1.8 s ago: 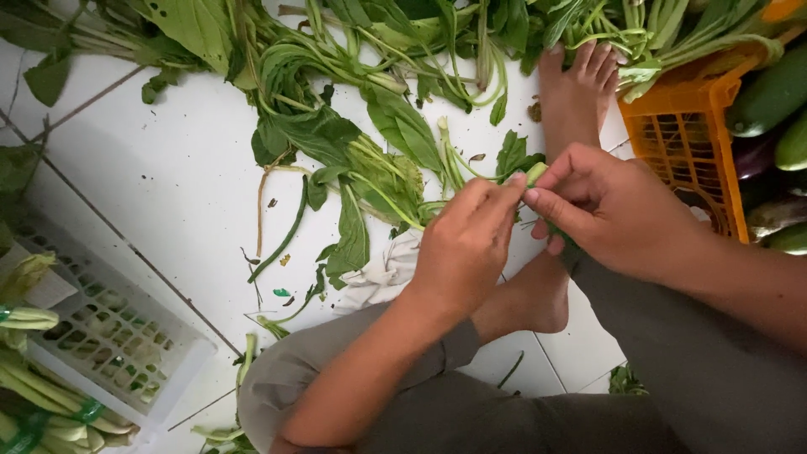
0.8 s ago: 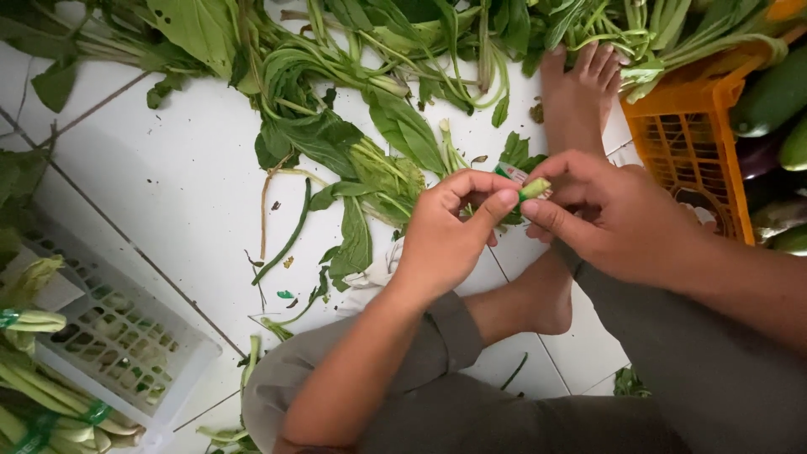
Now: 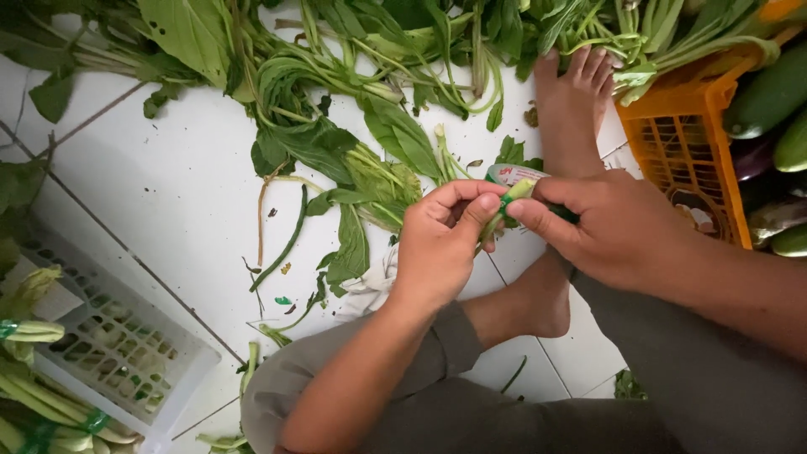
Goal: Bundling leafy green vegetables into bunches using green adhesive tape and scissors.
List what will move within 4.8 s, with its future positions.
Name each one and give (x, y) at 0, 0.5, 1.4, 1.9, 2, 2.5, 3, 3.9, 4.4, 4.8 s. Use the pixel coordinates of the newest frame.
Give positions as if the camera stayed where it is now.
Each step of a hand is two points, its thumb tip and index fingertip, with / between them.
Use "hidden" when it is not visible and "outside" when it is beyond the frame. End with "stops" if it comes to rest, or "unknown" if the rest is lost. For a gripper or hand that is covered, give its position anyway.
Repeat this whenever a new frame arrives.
green tape roll: (530, 192) (536, 187) (546, 178) (551, 164) (553, 168) (551, 164) (549, 168) (569, 165) (573, 176) (487, 169)
bunch of leafy greens: (507, 202) (503, 201) (511, 186) (507, 180) (506, 190) (484, 183) (490, 195) (486, 231) (477, 215) (433, 187)
left hand: (493, 200)/(503, 196) (489, 199)/(504, 194) (500, 205)/(504, 173) (500, 203)/(502, 181) (506, 206)/(500, 194) (475, 186)/(477, 178) (483, 196)/(490, 183) (493, 226)/(491, 214) (487, 222)/(485, 207) (435, 181)/(421, 134)
right hand: (524, 213)/(549, 232) (521, 210)/(559, 229) (537, 196)/(549, 203) (525, 186)/(558, 178) (530, 197)/(555, 191) (517, 201)/(543, 188) (515, 196)/(550, 193) (522, 213)/(578, 224) (526, 212)/(567, 211) (622, 141)/(621, 116)

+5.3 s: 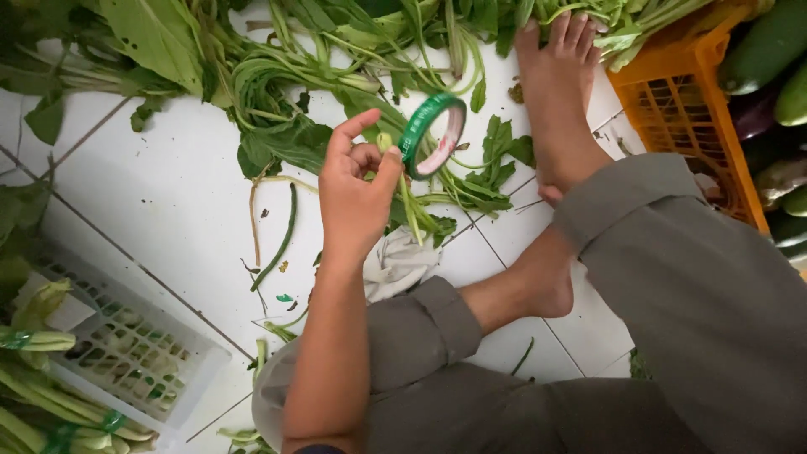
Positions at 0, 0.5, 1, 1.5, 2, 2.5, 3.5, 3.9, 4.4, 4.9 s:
green tape roll: (432, 136) (445, 121) (431, 110) (424, 173) (445, 126) (453, 92) (507, 122) (508, 86) (383, 99) (383, 99)
black and orange scissors: hidden hidden hidden hidden (650, 217) (473, 251) (455, 222) (451, 221) (464, 213) (473, 191)
bunch of leafy greens: (397, 170) (396, 163) (389, 153) (378, 139) (378, 148) (386, 145) (402, 148) (415, 151) (376, 151) (408, 172)
left hand: (393, 156)/(375, 115) (394, 152)/(380, 106) (386, 150)/(380, 106) (376, 150)/(372, 111) (374, 145)/(370, 117) (393, 155)/(375, 111) (411, 161)/(397, 116) (424, 166)/(414, 122) (376, 153)/(344, 104) (424, 177)/(427, 142)
right hand: (523, 44)/(553, 17) (524, 30)/(560, 2) (526, 31)/(561, 11) (523, 50)/(535, 20) (500, 151)/(517, 115) (498, 281)/(480, 244) (491, 257)/(470, 219) (484, 255)/(480, 227) (500, 252)/(487, 216) (521, 232)/(497, 181)

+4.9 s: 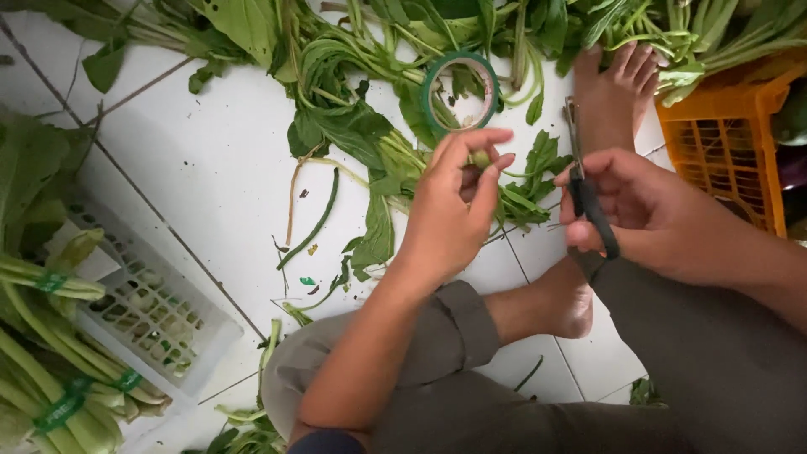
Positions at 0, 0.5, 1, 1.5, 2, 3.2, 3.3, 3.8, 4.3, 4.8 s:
green tape roll: (460, 93) (460, 93) (460, 93) (460, 93) (442, 92) (485, 146) (501, 167) (523, 219) (518, 227) (518, 230)
black and orange scissors: (581, 187) (587, 171) (566, 203) (514, 231) (519, 246) (521, 234) stops
bunch of leafy greens: (480, 164) (91, 166) outside outside outside hidden hidden hidden hidden hidden
left hand: (496, 172)/(508, 137) (104, 147)/(55, 156) outside (401, 166)/(389, 131) (441, 129)/(437, 124) (495, 200)/(484, 191) (516, 219)/(505, 207) (531, 267)/(491, 204) (529, 258)/(517, 222) (522, 254)/(503, 213)
right hand: (580, 241)/(560, 189) (593, 192)/(582, 143) (572, 212)/(558, 177) (543, 238)/(520, 213) (530, 229)/(539, 232) (544, 247)/(529, 152) (555, 271)/(533, 173) (587, 250)/(553, 209) (582, 246)/(543, 212) (564, 262)/(543, 220)

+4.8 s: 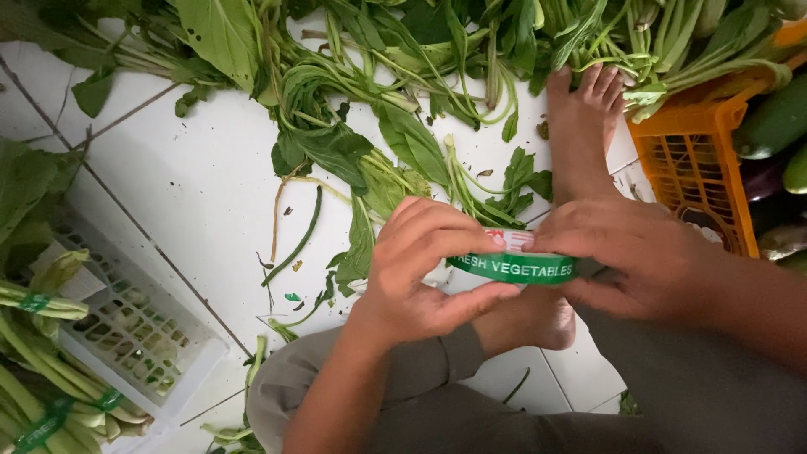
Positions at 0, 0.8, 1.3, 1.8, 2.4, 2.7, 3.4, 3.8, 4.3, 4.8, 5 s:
green tape roll: (512, 257) (531, 245) (546, 213) (553, 204) (558, 213) (556, 216) (553, 207) (545, 230) (552, 242) (566, 216) (562, 217)
left hand: (517, 283)/(497, 245) (490, 273)/(482, 208) (539, 274)/(513, 201) (530, 252)/(526, 206) (525, 239)/(521, 221) (517, 230)/(518, 223) (511, 231)/(512, 224) (508, 233)/(514, 220) (520, 237)/(507, 234) (480, 247)/(499, 193) (492, 200)/(471, 152)
right hand: (558, 287)/(536, 248) (554, 290)/(544, 246) (553, 255)/(540, 213) (554, 242)/(542, 202) (544, 249)/(542, 212) (530, 251)/(531, 214) (530, 229)/(535, 206) (530, 234)/(536, 215) (539, 242)/(542, 225) (564, 228)/(561, 211) (559, 231)/(556, 218)

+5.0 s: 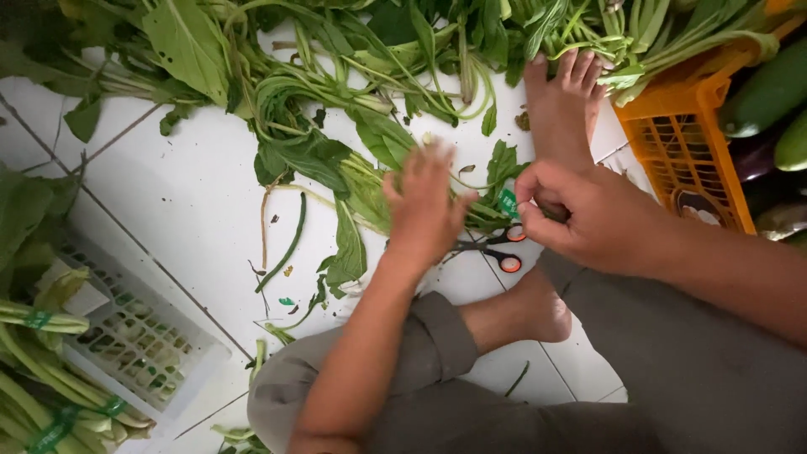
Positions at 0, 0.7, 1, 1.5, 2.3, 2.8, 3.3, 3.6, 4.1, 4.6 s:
green tape roll: (530, 206) (513, 207) (511, 205) (516, 202) (545, 180) (551, 169) (526, 190) (524, 188) (513, 182) (509, 193)
bunch of leafy greens: (467, 195) (449, 180) (443, 175) (451, 161) (444, 181) (421, 163) (443, 179) (459, 173) (480, 189) (499, 186)
left hand: (473, 194)/(448, 148) (461, 177)/(447, 154) (452, 171)/(434, 145) (469, 181)/(454, 155) (445, 165)/(433, 170) (402, 147)/(408, 126) (428, 156)/(459, 138) (462, 178)/(466, 154) (486, 200)/(484, 161) (492, 204)/(496, 169)
right hand: (533, 221)/(529, 207) (522, 219)/(518, 205) (523, 217)/(519, 202) (527, 214)/(525, 196) (579, 168)/(583, 149) (596, 156)/(603, 136) (553, 192)/(554, 174) (535, 203)/(533, 181) (525, 194)/(526, 175) (522, 198)/(527, 183)

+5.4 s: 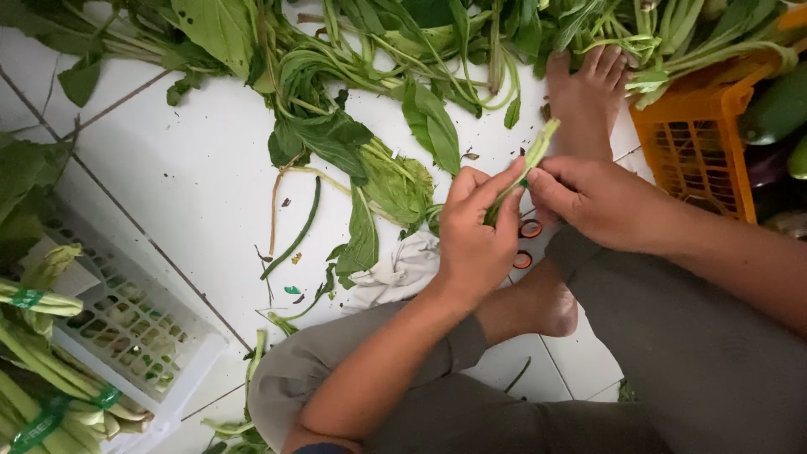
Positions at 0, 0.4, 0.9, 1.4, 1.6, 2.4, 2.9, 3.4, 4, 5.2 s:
green tape roll: hidden hidden hidden (546, 212) (543, 203) (531, 172) (524, 154) (532, 157) (545, 161) (556, 164)
bunch of leafy greens: (516, 180) (515, 178) (514, 181) (512, 177) (508, 178) (506, 192) (515, 182) (514, 183) (510, 195) (500, 209)
left hand: (514, 197)/(523, 162) (518, 193)/(525, 163) (531, 197)/(522, 166) (517, 180)/(515, 164) (512, 181)/(510, 168) (508, 177)/(515, 168) (532, 198)/(527, 166) (515, 191)/(517, 165) (507, 186)/(513, 158) (500, 179)/(508, 170)
right hand: (535, 180)/(547, 216) (540, 175)/(546, 212) (541, 182)/(540, 200) (535, 175)/(549, 219) (530, 166)/(547, 220) (523, 172)/(552, 224) (540, 179)/(547, 199) (534, 181)/(550, 211) (515, 168)/(549, 201) (530, 190)/(563, 194)

